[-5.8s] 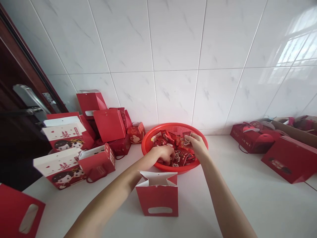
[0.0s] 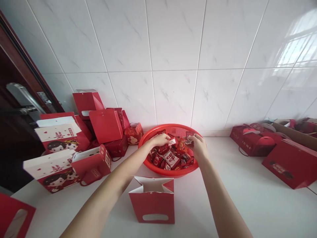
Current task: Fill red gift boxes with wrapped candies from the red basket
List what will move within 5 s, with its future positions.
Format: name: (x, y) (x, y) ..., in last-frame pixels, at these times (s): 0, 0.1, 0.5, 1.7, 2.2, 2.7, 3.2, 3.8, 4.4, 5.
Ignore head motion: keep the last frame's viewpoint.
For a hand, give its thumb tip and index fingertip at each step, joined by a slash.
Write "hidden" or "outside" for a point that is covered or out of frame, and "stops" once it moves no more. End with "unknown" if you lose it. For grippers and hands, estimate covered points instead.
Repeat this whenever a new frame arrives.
small white and red candy: hidden (172, 141) (181, 133) (183, 137) stops
large red and white snack packet: (171, 159) (171, 159) (171, 159) (171, 159) (170, 162) (173, 154) (173, 156) (176, 158) (178, 160) (178, 160)

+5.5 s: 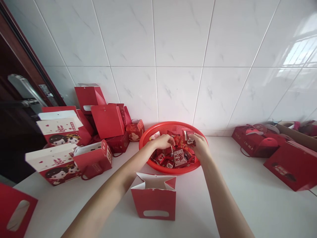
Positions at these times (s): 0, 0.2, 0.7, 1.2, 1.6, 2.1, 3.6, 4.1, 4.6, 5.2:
left hand: (168, 146)/(174, 148) (169, 148)/(174, 150) (169, 159)/(174, 155) (168, 159)/(169, 155) (174, 149)/(173, 151) (174, 145)/(174, 148) (173, 152)/(176, 151) (171, 139)/(173, 144) (177, 156)/(178, 154) (173, 171)/(173, 163)

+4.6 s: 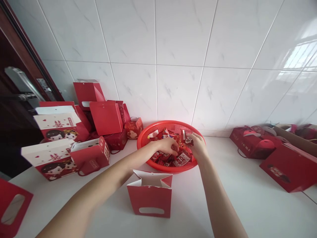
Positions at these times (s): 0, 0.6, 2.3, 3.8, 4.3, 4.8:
left hand: (175, 155)/(176, 153) (170, 169)/(171, 162) (164, 163)/(168, 163) (171, 148)/(175, 148) (169, 143)/(175, 142) (165, 155)/(172, 154)

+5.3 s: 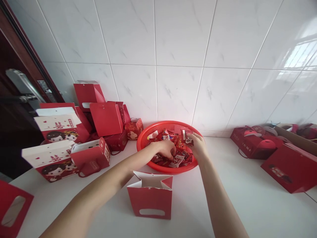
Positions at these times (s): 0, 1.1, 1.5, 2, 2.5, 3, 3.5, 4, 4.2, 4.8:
left hand: (171, 159)/(173, 157) (163, 165)/(157, 155) (162, 169)/(166, 158) (170, 152)/(178, 139) (171, 147)/(176, 139) (171, 147)/(173, 135) (167, 168)/(181, 167) (168, 156)/(169, 159) (171, 164)/(178, 164) (169, 169)/(174, 173)

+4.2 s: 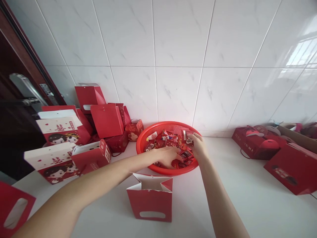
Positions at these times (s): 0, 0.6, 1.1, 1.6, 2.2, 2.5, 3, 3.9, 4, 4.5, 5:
red and gold wrapped candy: hidden hidden (177, 142) (177, 142) (179, 136) (180, 137) (181, 138) (183, 136) stops
small white and brown candy: hidden hidden hidden hidden hidden hidden hidden hidden (171, 143) (172, 134) (171, 133)
left hand: (172, 165)/(179, 165) (170, 170)/(175, 174) (175, 145)/(177, 139) (177, 144)/(179, 138) (177, 139)/(180, 139) (177, 138)/(181, 137) (176, 134)/(177, 129) unknown
right hand: (187, 134)/(187, 136) (187, 134)/(187, 135) (187, 133)/(188, 136) (186, 133)/(187, 135) (182, 135)/(185, 136) (181, 134)/(185, 136) (179, 137)/(185, 138) (180, 136)/(186, 137) (181, 136)/(185, 137) (182, 136)/(186, 136) (184, 135)/(188, 135)

